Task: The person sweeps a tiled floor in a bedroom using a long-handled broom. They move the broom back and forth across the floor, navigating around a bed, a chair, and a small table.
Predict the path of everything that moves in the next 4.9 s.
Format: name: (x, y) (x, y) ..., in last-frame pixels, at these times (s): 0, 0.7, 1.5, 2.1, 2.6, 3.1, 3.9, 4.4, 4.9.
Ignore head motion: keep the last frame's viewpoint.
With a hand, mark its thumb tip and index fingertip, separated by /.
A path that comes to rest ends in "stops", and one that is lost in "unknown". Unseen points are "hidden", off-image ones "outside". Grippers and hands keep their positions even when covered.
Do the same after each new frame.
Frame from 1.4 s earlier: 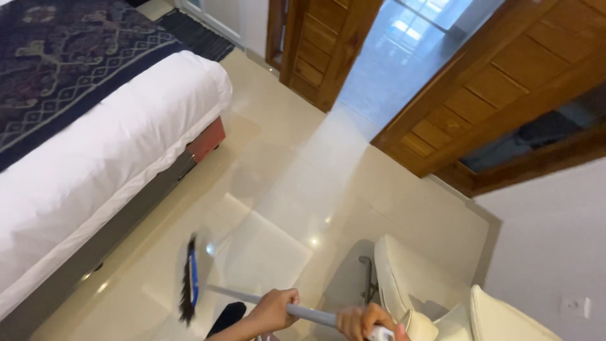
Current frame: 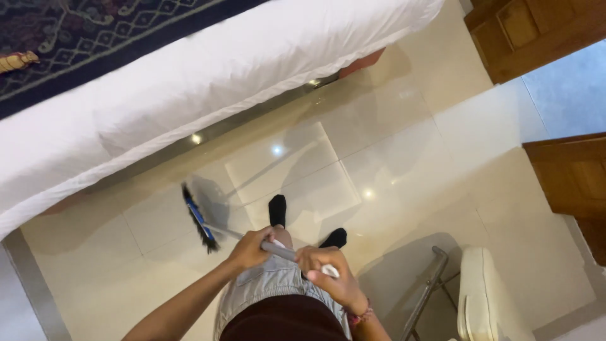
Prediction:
blue broom with black bristles and a long grey handle: (233, 234) (355, 163) (316, 206) (458, 162) (316, 103) (450, 64) (534, 54) outside outside
left hand: (273, 253)/(272, 246) (361, 203)/(363, 200) (327, 241)/(331, 232) (446, 214)/(453, 207) (328, 156)/(327, 153) (427, 124)/(431, 117) (500, 109)/(503, 106) (472, 61)/(477, 55) (537, 69)/(547, 60)
right hand: (308, 278)/(321, 285) (323, 239)/(326, 255) (395, 257)/(396, 273) (472, 264)/(473, 278) (387, 125)/(395, 146) (436, 82)/(454, 97) (600, 50)/outside outside outside

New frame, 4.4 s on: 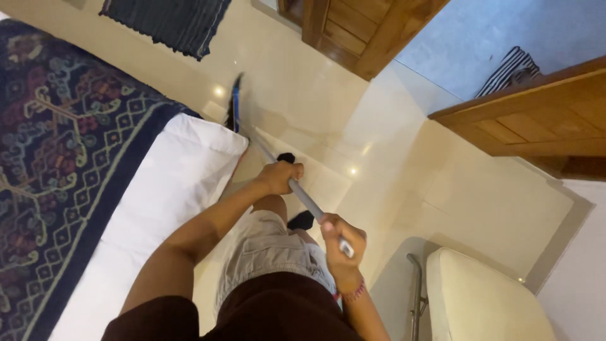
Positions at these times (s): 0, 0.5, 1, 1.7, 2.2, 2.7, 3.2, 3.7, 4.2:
blue broom with black bristles and a long grey handle: (267, 153) (342, 112) (243, 45) (386, 160) (379, 280) (398, 199) (419, 252) (464, 53) (495, 59)
left hand: (296, 183)/(296, 176) (353, 164)/(354, 157) (267, 104)/(272, 97) (359, 224)/(363, 224) (329, 292)/(335, 291) (355, 228)/(362, 233) (358, 282)/(366, 282) (401, 99)/(405, 99) (425, 128)/(429, 125)
right hand: (326, 220)/(329, 243) (336, 166)/(336, 182) (284, 94)/(287, 113) (374, 294)/(358, 312) (366, 283)/(346, 304) (376, 324)/(351, 323) (428, 303)/(404, 318) (477, 75)/(460, 97) (541, 93)/(519, 114)

